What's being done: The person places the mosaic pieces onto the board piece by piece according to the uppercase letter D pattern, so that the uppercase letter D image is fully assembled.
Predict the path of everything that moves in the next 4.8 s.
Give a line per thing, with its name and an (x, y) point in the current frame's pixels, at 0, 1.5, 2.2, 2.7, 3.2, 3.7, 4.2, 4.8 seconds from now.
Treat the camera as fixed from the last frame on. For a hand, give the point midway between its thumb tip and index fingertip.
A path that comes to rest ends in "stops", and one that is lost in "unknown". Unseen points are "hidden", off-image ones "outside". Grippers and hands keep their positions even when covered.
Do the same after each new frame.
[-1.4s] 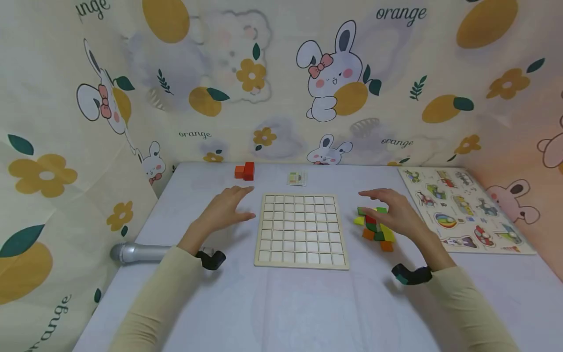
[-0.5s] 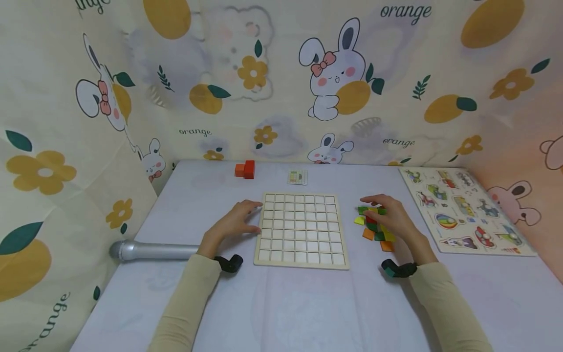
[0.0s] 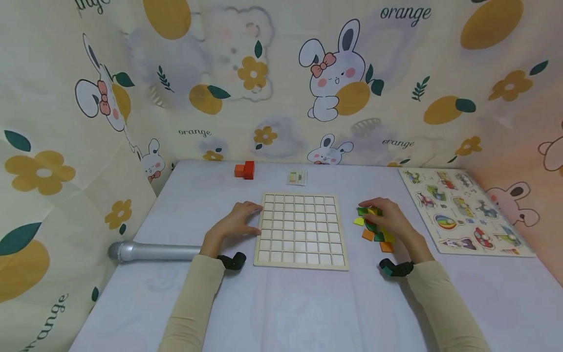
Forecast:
light green square tile: (362, 211) (302, 204) (279, 207) stops
right hand: (366, 210) (306, 204) (283, 207) (282, 209) (282, 208) (284, 207) (341, 204) (385, 212)

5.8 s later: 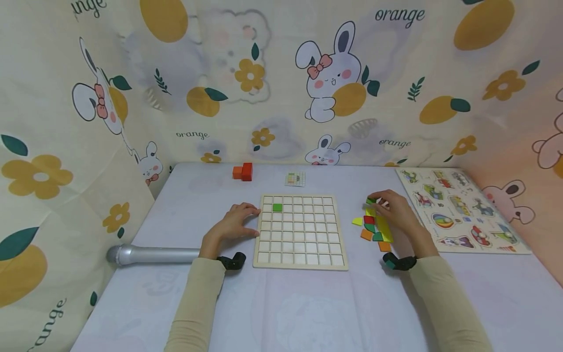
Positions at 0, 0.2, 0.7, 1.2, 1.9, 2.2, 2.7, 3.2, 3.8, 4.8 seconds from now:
light green square tile: (371, 200) (349, 199) (299, 204) (288, 208) stops
yellow quarter-circle tile: (370, 212) (370, 212) (370, 212) (370, 212) (370, 212) (370, 212) (370, 211) (369, 211) (355, 203) (297, 208)
right hand: (374, 203) (353, 200) (304, 206) (293, 209) (293, 209) (303, 205) (351, 201) (371, 209) (358, 203) (302, 209)

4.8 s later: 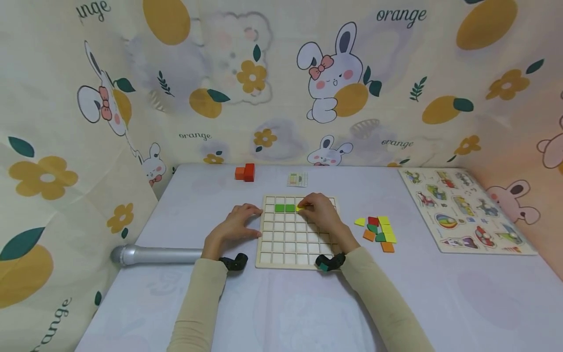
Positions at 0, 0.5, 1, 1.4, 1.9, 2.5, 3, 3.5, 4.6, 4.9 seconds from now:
dark green quarter-circle tile: (372, 229) (372, 229) (372, 229) (372, 229) (372, 229) (371, 226) (368, 223) (334, 216) (310, 218) (310, 218)
right hand: (304, 209) (304, 210) (322, 205) (351, 213) (376, 225) (376, 227) (371, 224) (338, 213) (314, 214) (314, 217)

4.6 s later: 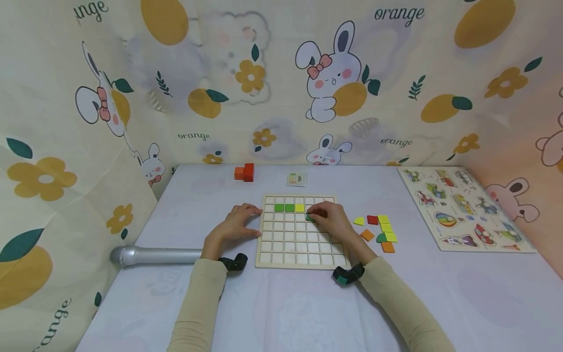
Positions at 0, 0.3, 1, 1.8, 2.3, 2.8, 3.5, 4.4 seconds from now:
red square tile: (372, 220) (372, 220) (372, 220) (372, 220) (372, 220) (373, 220) (369, 217) (312, 226)
right hand: (314, 214) (313, 216) (314, 217) (347, 213) (373, 226) (379, 229) (373, 218) (318, 228)

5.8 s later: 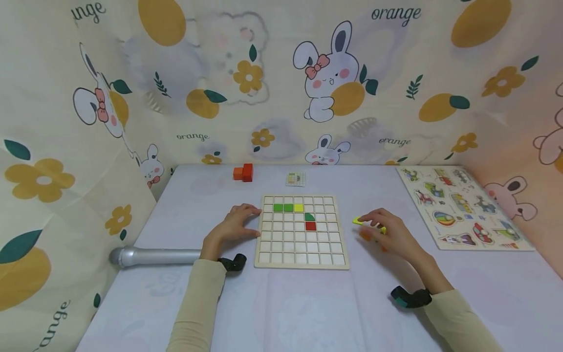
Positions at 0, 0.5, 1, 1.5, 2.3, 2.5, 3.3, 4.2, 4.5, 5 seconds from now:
dark green quarter-circle tile: hidden (379, 238) (381, 236) (367, 231) (312, 236) stops
right hand: (366, 226) (383, 235) (384, 237) (372, 230) (319, 239) (319, 239) (324, 232) (363, 220) (362, 221) (353, 222)

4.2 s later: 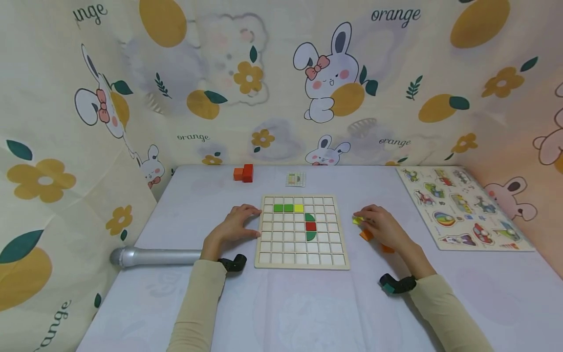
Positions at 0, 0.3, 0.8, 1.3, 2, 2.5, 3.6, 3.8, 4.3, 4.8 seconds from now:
yellow quarter-circle tile: (357, 220) (358, 220) (349, 220) (310, 239) (301, 249) stops
orange square tile: (366, 236) (366, 236) (366, 236) (366, 236) (366, 236) (366, 236) hidden hidden (365, 234) (337, 232)
right hand: (363, 221) (362, 221) (353, 222) (316, 240) (307, 251) (304, 248) (342, 230) (358, 229) (370, 235) (341, 233)

